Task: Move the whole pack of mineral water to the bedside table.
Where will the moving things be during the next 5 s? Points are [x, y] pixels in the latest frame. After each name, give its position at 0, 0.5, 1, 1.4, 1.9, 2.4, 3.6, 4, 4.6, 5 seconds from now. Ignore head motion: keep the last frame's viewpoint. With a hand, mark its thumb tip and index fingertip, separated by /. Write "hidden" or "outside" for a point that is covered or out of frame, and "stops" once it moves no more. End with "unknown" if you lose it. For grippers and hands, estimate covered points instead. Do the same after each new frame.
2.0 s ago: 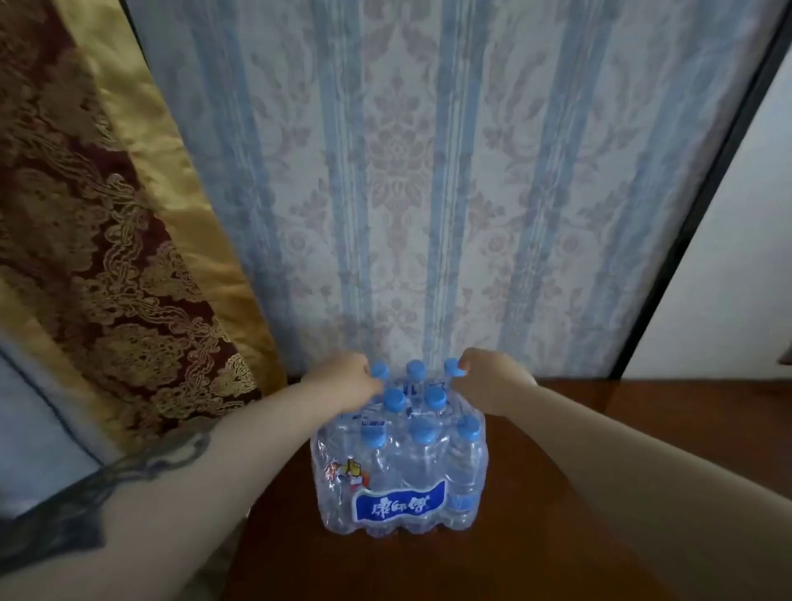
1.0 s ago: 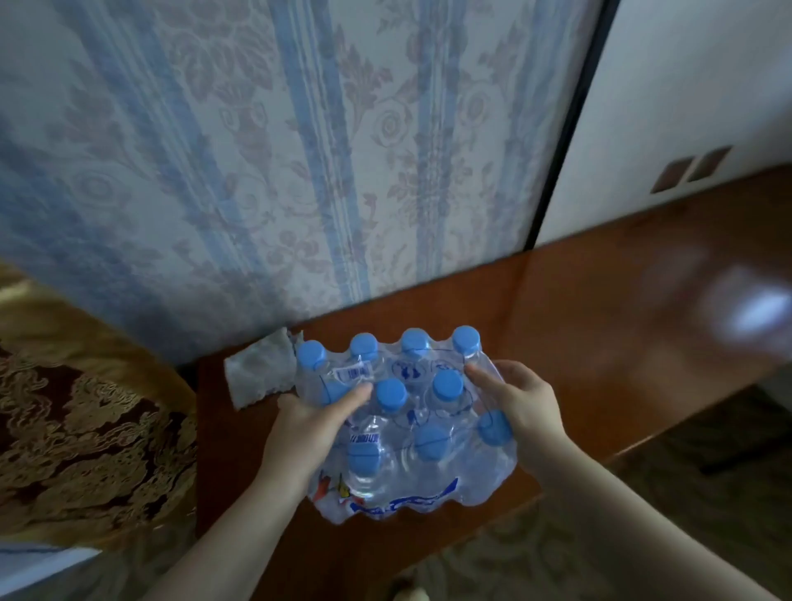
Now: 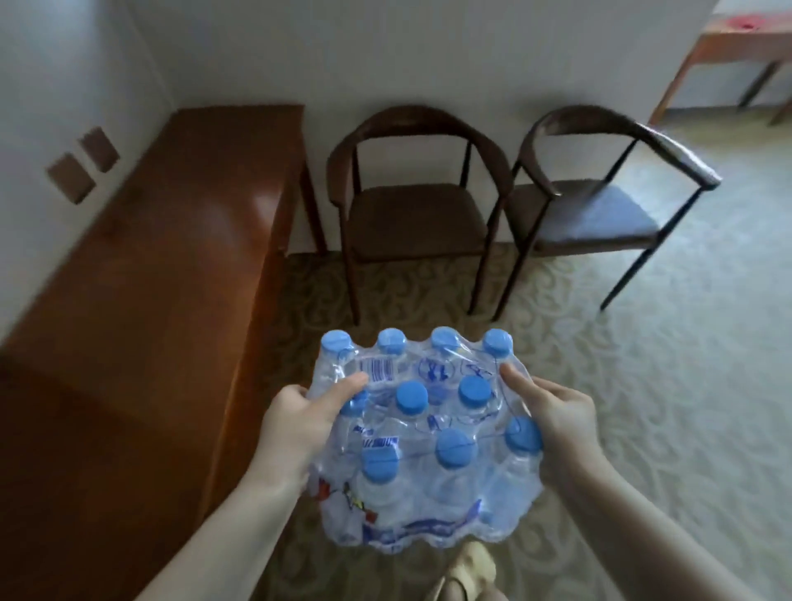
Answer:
shrink-wrapped pack of water bottles: [424, 444] [632, 344] outside outside outside outside outside [757, 18] [705, 1] outside
left hand: [371, 375]/[346, 394] [631, 263]/[575, 285] outside/[765, 229] outside outside outside outside outside outside outside
right hand: [495, 367]/[494, 384] [748, 298]/[743, 308] outside outside outside outside outside outside outside outside

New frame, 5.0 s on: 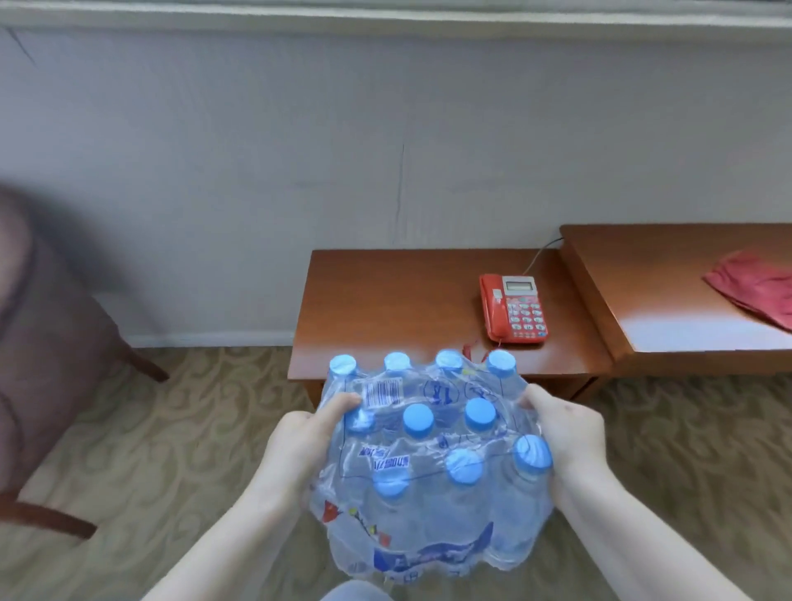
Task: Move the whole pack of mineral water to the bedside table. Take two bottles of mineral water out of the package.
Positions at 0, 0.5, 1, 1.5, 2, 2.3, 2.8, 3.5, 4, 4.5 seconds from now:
shrink-wrapped pack of water bottles: [428, 468] [391, 323] [385, 275] [376, 270] [377, 279] [374, 264] stops
water bottle with blue cap: hidden hidden hidden hidden hidden [396, 251] [396, 253] [395, 264] [393, 244] [385, 220]
left hand: [361, 398]/[315, 431] [345, 276]/[321, 299] [351, 237]/[332, 256] [341, 239]/[330, 258] [340, 249]/[329, 267] [343, 251]/[324, 244] [371, 241]/[368, 238] [373, 260]/[369, 253] [372, 257]/[369, 248] [372, 256]/[369, 246]
right hand: [517, 401]/[520, 411] [455, 287]/[447, 287] [438, 247]/[435, 248] [421, 250]/[424, 249] [421, 250]/[422, 259] [416, 261]/[412, 245] [400, 245]/[401, 239] [391, 258]/[394, 244] [392, 236]/[397, 225] [377, 206]/[390, 192]

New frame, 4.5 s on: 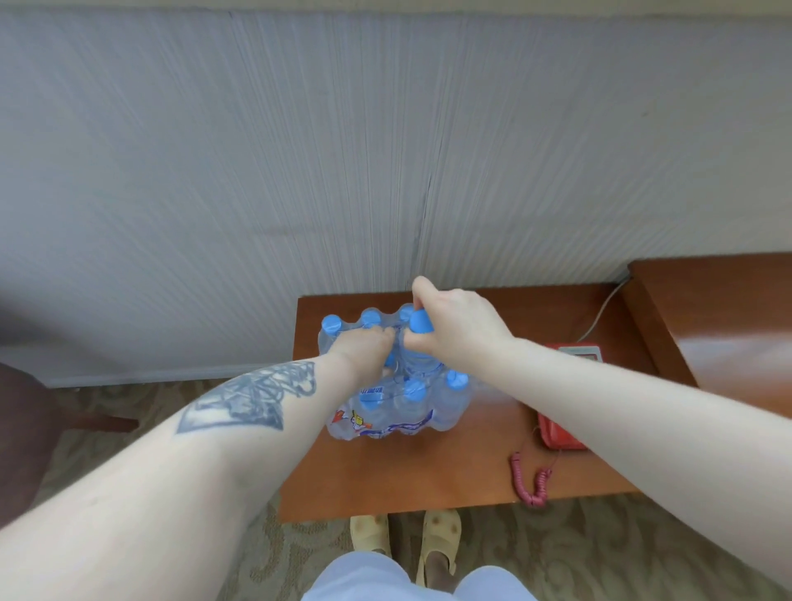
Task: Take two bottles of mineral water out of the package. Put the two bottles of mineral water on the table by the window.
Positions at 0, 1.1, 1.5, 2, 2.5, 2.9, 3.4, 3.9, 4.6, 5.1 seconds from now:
water bottle with blue cap: [389, 368] [398, 266] [474, 184] outside outside hidden hidden hidden outside outside
water bottle with blue cap: [420, 354] [465, 251] [543, 219] outside hidden hidden hidden hidden outside outside
left hand: [389, 361]/[383, 336] [428, 187]/[389, 171] [545, 103]/[510, 70] outside unknown
right hand: [405, 330]/[427, 307] [449, 184]/[483, 168] [558, 117]/[597, 109] outside unknown

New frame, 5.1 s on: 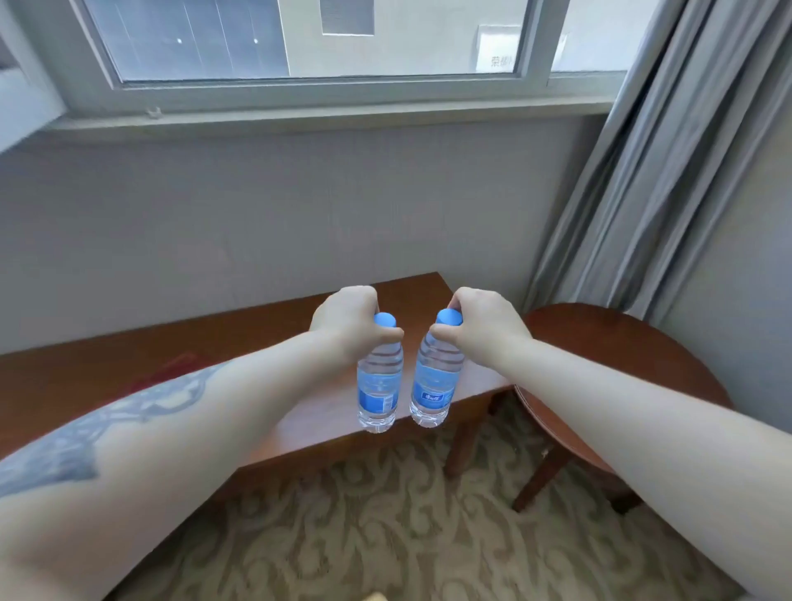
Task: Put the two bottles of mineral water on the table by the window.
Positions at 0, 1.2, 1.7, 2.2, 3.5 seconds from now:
water bottle with blue cap: [380, 375] [337, 246] [335, 249] stops
water bottle with blue cap: [437, 372] [360, 242] [358, 246] stops
left hand: [399, 328]/[370, 320] [340, 226]/[325, 223] [335, 230]/[323, 230] [343, 235]/[328, 233] [339, 243]/[327, 236]
right hand: [434, 324]/[453, 316] [358, 225]/[365, 221] [354, 231]/[361, 229] [348, 238]/[360, 233] [350, 243]/[356, 236]

